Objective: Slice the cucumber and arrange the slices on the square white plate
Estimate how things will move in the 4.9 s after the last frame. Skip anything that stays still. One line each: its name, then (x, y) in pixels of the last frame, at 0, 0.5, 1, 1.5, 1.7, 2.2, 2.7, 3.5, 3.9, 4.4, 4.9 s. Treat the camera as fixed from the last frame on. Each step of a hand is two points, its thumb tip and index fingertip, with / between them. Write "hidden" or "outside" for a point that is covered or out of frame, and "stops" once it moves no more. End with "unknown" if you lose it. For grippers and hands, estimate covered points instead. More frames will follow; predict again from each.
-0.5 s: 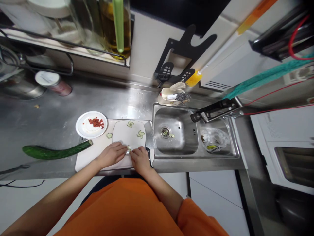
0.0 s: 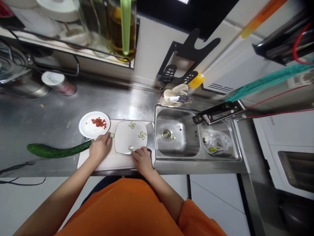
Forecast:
thin cucumber slice: (112, 136) (113, 135) (112, 136) (126, 141) (127, 142) (129, 145) (130, 150) stops
left hand: (110, 138)/(109, 133) (112, 137)/(111, 133) (110, 138)/(110, 136) (125, 142)/(125, 141) (125, 138)/(126, 140) (127, 144)/(127, 143) (128, 151)/(128, 150) (129, 151)/(129, 152) (129, 150)/(129, 151) (127, 150)/(128, 151) (110, 138)/(109, 134)
right hand: (133, 156)/(131, 153) (134, 155)/(132, 153) (134, 153)/(132, 152) (128, 141)/(127, 141) (129, 140)/(129, 142) (131, 144)/(130, 144) (134, 147)/(131, 147) (134, 147)/(132, 147) (134, 146)/(132, 147) (134, 146)/(134, 148) (137, 149)/(135, 150)

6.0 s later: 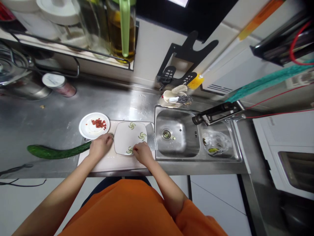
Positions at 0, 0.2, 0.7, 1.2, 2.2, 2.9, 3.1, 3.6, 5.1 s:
thin cucumber slice: (112, 137) (114, 139) (120, 142) (120, 142) (119, 136) stops
thin cucumber slice: hidden hidden hidden (111, 137) hidden hidden hidden (111, 136) (117, 141)
left hand: (111, 139)/(111, 137) (112, 140)/(111, 138) (119, 141)/(117, 138) (119, 142)/(121, 141) (115, 137)/(116, 137) (115, 138)/(116, 137) (114, 137)/(115, 136) (110, 140)/(109, 137) (117, 139)/(116, 140)
right hand: (135, 150)/(133, 151) (130, 145)/(128, 146) (122, 141)/(122, 141) (122, 141)/(122, 141) (124, 135)/(121, 136) (123, 136)/(122, 137) (123, 135)/(122, 137) (127, 142)/(126, 143) (121, 141)/(120, 142)

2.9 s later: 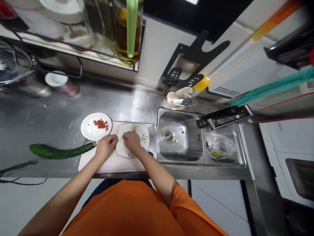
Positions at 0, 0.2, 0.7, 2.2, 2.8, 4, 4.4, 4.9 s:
thin cucumber slice: hidden hidden (113, 138) (118, 143) (119, 140) (121, 138) stops
left hand: (116, 139)/(118, 139) (116, 139)/(117, 138) (111, 141)/(111, 138) (119, 141)/(118, 142) (118, 142)/(119, 140) (120, 136)/(121, 133) (120, 135)/(122, 134) (120, 135)/(121, 136)
right hand: (125, 137)/(123, 139) (125, 137)/(123, 139) (129, 144)/(127, 145) (123, 143)/(122, 144) (123, 143)/(121, 144) (125, 142)/(124, 142) stops

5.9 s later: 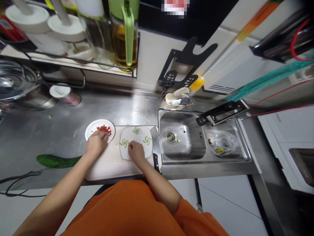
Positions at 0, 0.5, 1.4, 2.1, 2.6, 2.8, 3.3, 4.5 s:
red goji berry: hidden hidden hidden (108, 137) (120, 142) (125, 144) stops
left hand: (107, 135)/(108, 135) (109, 133)/(109, 135) (106, 137)/(107, 133) (107, 137)/(107, 138) (124, 146)/(124, 146) stops

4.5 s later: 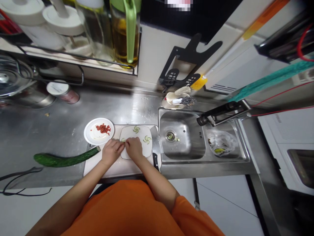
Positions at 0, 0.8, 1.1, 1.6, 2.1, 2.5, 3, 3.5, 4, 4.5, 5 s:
left hand: (123, 144)/(123, 143) (119, 145)/(120, 143) (105, 137)/(106, 136) (107, 134)/(107, 135) (133, 131)/(134, 131) (137, 130)/(136, 130) (136, 130)/(135, 131) (136, 130)/(135, 130) (135, 130)/(135, 130) (128, 133)/(128, 131) (106, 127)/(105, 128)
right hand: (126, 142)/(126, 143) (128, 144)/(126, 144) (131, 144)/(128, 145) (133, 145)/(130, 145) (140, 137)/(138, 137) (140, 131)/(138, 131) (139, 131)/(137, 130) (139, 131)/(136, 131) (139, 131)/(137, 130) (141, 133)/(138, 133) (134, 142)/(131, 141)

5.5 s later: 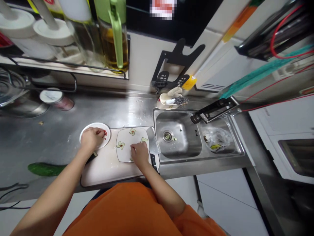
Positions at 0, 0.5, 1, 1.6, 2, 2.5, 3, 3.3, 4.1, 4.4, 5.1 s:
red goji berry: (105, 134) (136, 142) (145, 142) stops
red goji berry: hidden hidden hidden hidden hidden hidden hidden hidden hidden (105, 133) (134, 157)
left hand: (103, 131)/(103, 132) (133, 142)/(135, 142) (141, 142)/(143, 142) (142, 141)/(143, 141) (142, 141)/(143, 142) (143, 142)/(143, 142) (142, 142)/(143, 142) (134, 143)/(134, 142) (105, 131)/(103, 134) (104, 131)/(104, 132) (132, 157)/(132, 157)
right hand: (133, 147)/(130, 147) (145, 148)/(143, 148) (146, 144)/(145, 144) (146, 143)/(144, 143) (146, 143)/(144, 144) (147, 144)/(145, 144) (148, 145)/(147, 145) (147, 146)/(145, 146) (137, 150)/(136, 151) (139, 151)/(137, 151) (135, 157)/(134, 157)

